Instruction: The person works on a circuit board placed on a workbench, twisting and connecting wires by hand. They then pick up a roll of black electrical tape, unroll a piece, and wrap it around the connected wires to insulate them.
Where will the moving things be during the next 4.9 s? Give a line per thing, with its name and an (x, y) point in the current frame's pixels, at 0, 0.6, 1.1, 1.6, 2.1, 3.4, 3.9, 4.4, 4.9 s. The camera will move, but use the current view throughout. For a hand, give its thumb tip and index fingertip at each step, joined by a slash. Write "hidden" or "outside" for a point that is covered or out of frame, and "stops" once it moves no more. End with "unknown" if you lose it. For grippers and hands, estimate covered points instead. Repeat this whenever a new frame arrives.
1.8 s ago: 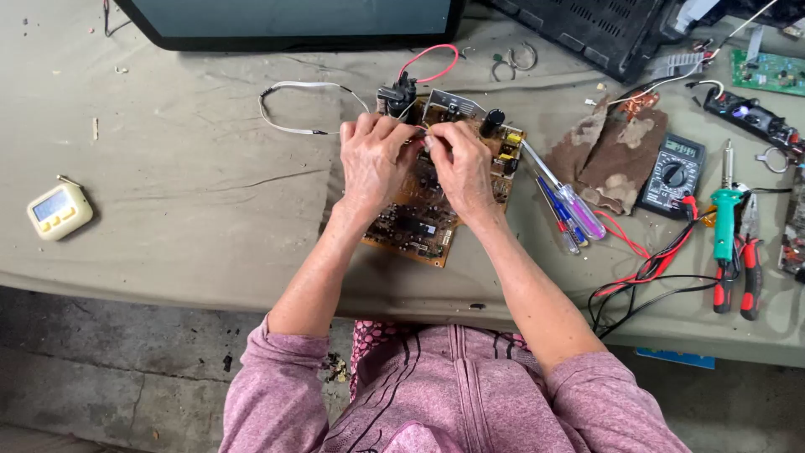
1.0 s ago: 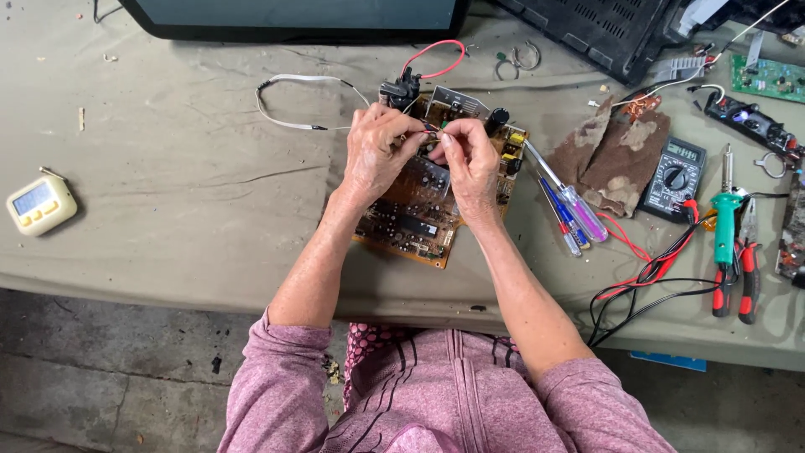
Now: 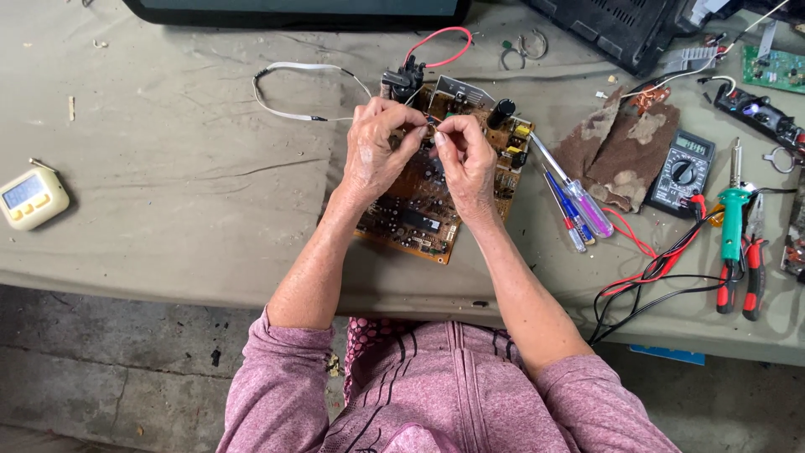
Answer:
brown circuit board: (438, 175) (438, 175) (438, 175) (438, 175) (438, 175) (438, 182) (459, 206) stops
thin orange and yellow wires: (431, 126) (429, 127) (428, 127) (422, 126) (422, 122) (432, 133) (456, 169) (448, 165) (451, 164)
left hand: (425, 129)/(426, 126) (427, 134)/(427, 131) (425, 132)/(425, 133) (420, 131)/(420, 133) (418, 129)/(421, 131) (413, 134)/(420, 136) (444, 169)/(446, 172) (439, 164)/(442, 171) (445, 165)/(449, 165)
right hand: (444, 135)/(441, 130) (437, 134)/(433, 122) (437, 133)/(433, 124) (436, 134)/(429, 128) (427, 124)/(426, 125) (444, 174)/(446, 159) (477, 193)/(470, 180) (459, 161)/(450, 157) (462, 165)/(458, 158)

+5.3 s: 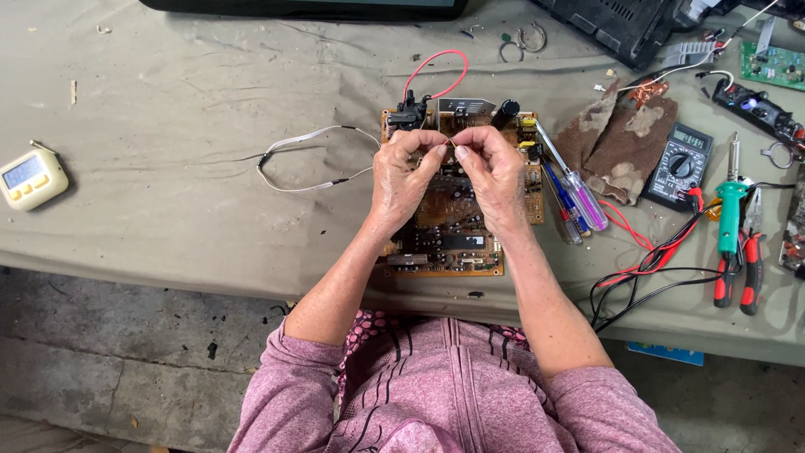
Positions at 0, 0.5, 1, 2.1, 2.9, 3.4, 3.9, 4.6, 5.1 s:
right hand: (461, 147)/(458, 139) (470, 139)/(465, 135) (457, 141)/(452, 136) (451, 149)/(449, 143) (456, 148)/(447, 144) (445, 147)/(447, 145) (443, 154)/(445, 140) (453, 146)/(443, 141) (450, 145)/(446, 142)

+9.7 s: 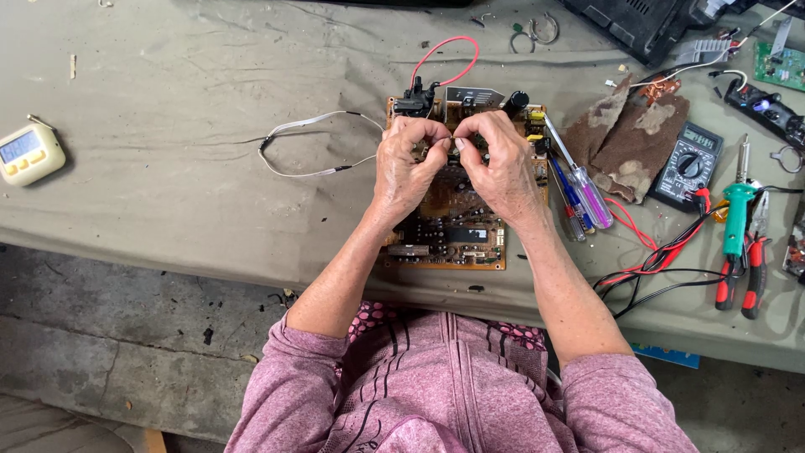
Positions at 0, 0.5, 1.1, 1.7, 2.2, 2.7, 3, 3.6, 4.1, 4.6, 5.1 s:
thin orange and yellow wires: (453, 137) (452, 138) (456, 138) (452, 138) (454, 139) (452, 136) (452, 135) (452, 140) (452, 143) (457, 145) (462, 150)
right hand: (461, 136)/(458, 136) (463, 137)/(458, 136) (469, 137)/(463, 136) (461, 136)/(460, 141) (467, 134)/(460, 137) (461, 131)/(458, 141) (472, 129)/(463, 126) (460, 137)/(452, 139) (460, 137)/(450, 140) (469, 141)/(461, 143) (471, 148)/(469, 153)

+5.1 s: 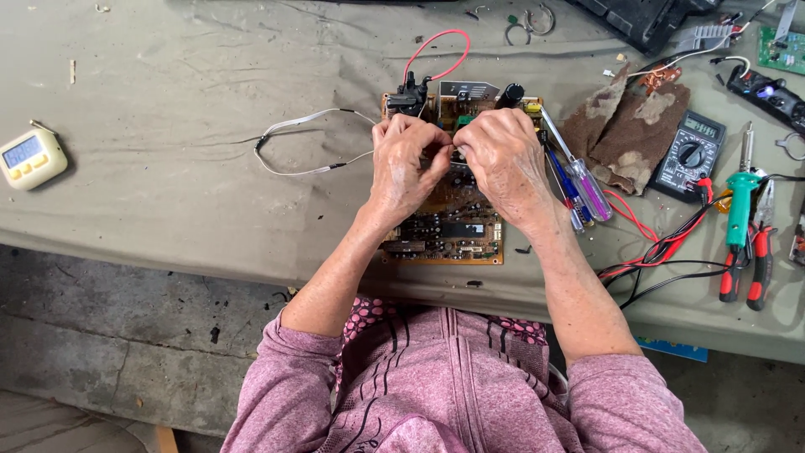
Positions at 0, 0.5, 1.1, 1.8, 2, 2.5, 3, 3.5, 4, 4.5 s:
thin orange and yellow wires: (453, 145) (454, 150) (454, 151) (452, 146) (452, 145) (452, 144) (454, 141) (453, 128) stops
right hand: (462, 142)/(459, 147) (463, 148)/(458, 143) (462, 150)/(457, 147) (463, 144)/(456, 144) (462, 143)/(457, 143) (463, 142)/(459, 141) (463, 142)/(458, 133) (486, 136)/(465, 106) (461, 120)/(450, 108) (477, 103)/(479, 104)

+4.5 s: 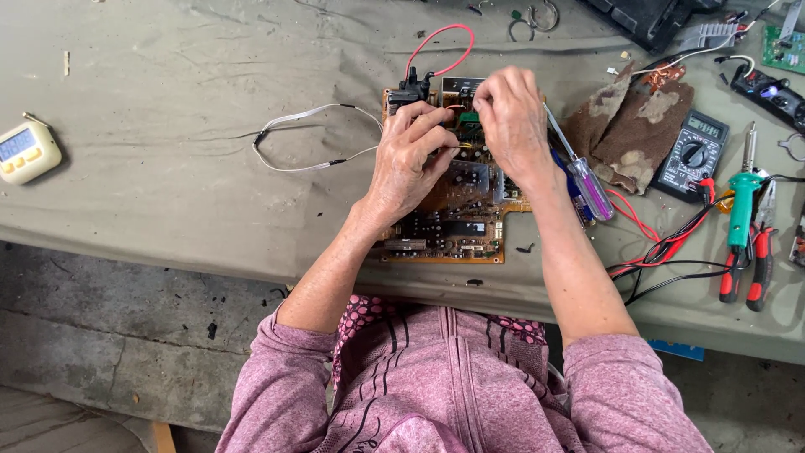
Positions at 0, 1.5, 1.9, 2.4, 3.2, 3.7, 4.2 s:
thin orange and yellow wires: (459, 121) (454, 131) (455, 133) (456, 138) (460, 135) stops
right hand: (481, 100)/(483, 101) (473, 132)/(460, 128) (473, 138)/(458, 131) (470, 140)/(461, 138) (467, 138)/(463, 134) (476, 135)/(471, 135) (473, 137)/(468, 136)

